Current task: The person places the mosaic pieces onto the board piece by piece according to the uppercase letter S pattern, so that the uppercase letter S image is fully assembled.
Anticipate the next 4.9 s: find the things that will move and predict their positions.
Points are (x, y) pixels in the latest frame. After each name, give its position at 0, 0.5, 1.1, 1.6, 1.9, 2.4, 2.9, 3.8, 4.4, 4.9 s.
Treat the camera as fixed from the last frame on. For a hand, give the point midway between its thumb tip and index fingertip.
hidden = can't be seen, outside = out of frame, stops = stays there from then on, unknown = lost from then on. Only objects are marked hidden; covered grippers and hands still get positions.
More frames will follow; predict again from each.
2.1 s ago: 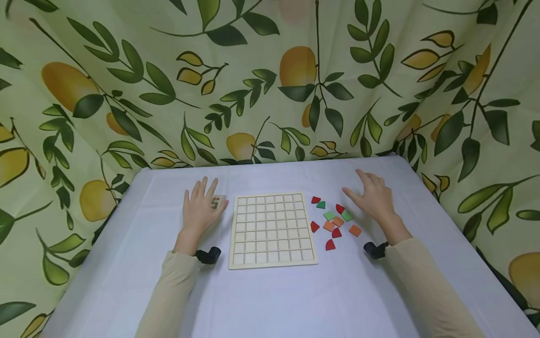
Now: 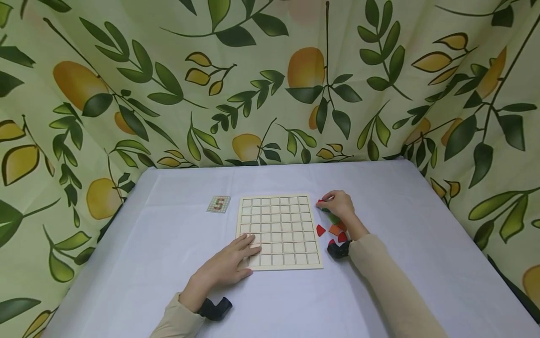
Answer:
red quarter-circle mosaic piece: (321, 204) (323, 201) (325, 201) (325, 201) (324, 201) (320, 202) (313, 203) (300, 207) (294, 209) (291, 209)
right hand: (324, 204) (326, 202) (329, 203) (330, 203) (329, 203) (325, 203) (317, 205) (303, 208) (296, 210) (294, 210)

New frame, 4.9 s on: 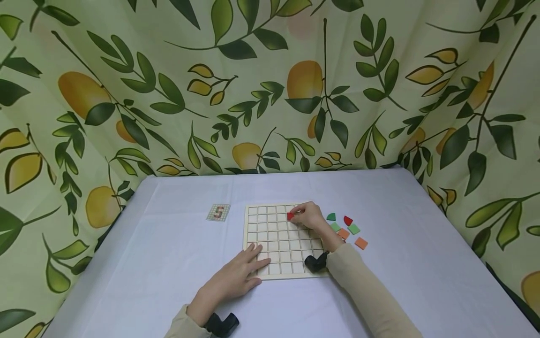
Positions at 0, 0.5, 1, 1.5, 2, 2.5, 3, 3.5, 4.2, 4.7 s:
right hand: (293, 217) (293, 216) (295, 217) (296, 217) (296, 219) (301, 218) (314, 220) (335, 225) (361, 236) (367, 246)

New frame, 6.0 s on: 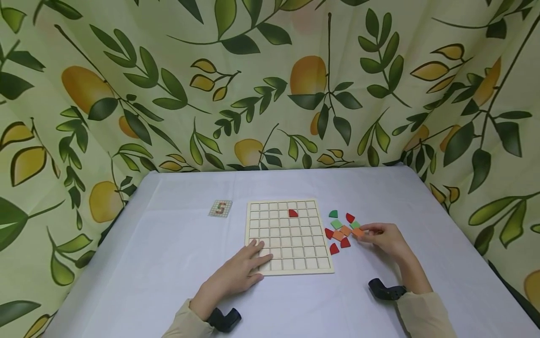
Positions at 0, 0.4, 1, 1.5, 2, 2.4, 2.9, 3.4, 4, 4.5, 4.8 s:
orange square mosaic piece: (358, 233) (349, 228) (335, 223) (322, 218) (312, 216) (305, 215) (295, 213) (290, 211) (285, 212) stops
right hand: (365, 235) (353, 232) (340, 225) (326, 220) (315, 218) (309, 216) (299, 213) (293, 211) (287, 212) stops

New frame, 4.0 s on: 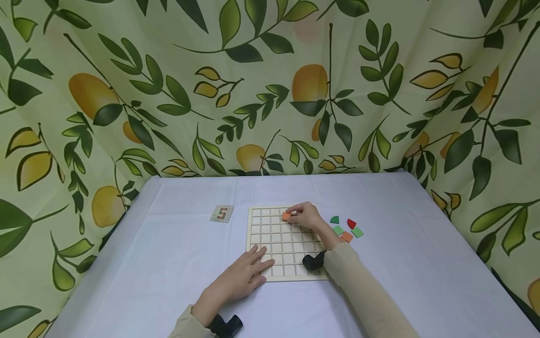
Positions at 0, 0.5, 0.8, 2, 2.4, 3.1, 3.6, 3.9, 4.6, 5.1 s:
right hand: (288, 217) (288, 219) (288, 220) (299, 218) (306, 220) (317, 224) (322, 231) (327, 236) (335, 248) (337, 256)

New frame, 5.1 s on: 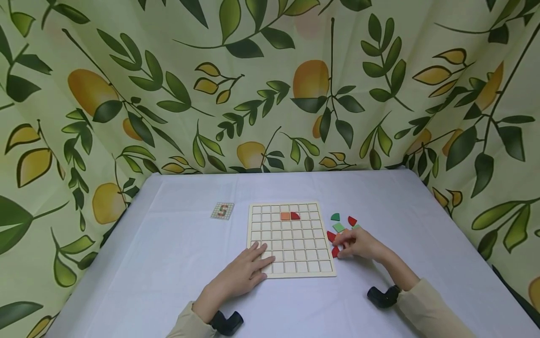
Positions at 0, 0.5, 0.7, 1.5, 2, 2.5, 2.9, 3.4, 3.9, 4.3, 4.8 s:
red quarter-circle mosaic piece: (335, 253) (336, 253) (335, 252) (333, 247) (327, 241) (320, 234) (315, 231) (309, 226) (302, 223) (297, 220) (292, 217)
right hand: (337, 253) (339, 255) (339, 255) (337, 249) (332, 244) (325, 238) (319, 233) (314, 230) (307, 225) (301, 222) (297, 219)

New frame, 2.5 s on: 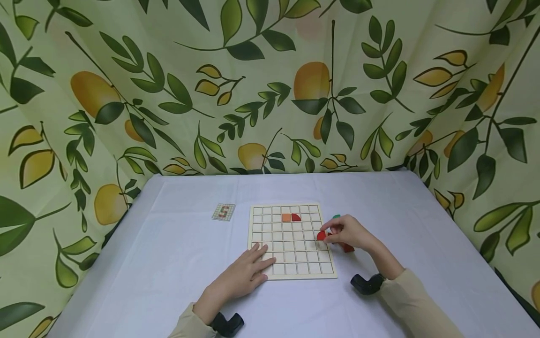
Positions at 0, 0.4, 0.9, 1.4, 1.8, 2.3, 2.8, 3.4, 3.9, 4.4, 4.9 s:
red quarter-circle mosaic piece: (321, 236) (316, 232) (309, 228) (303, 224) (297, 221) (293, 219) (286, 217) (278, 216) stops
right hand: (326, 239) (320, 235) (315, 231) (307, 226) (302, 223) (297, 220) (290, 220) (282, 217) stops

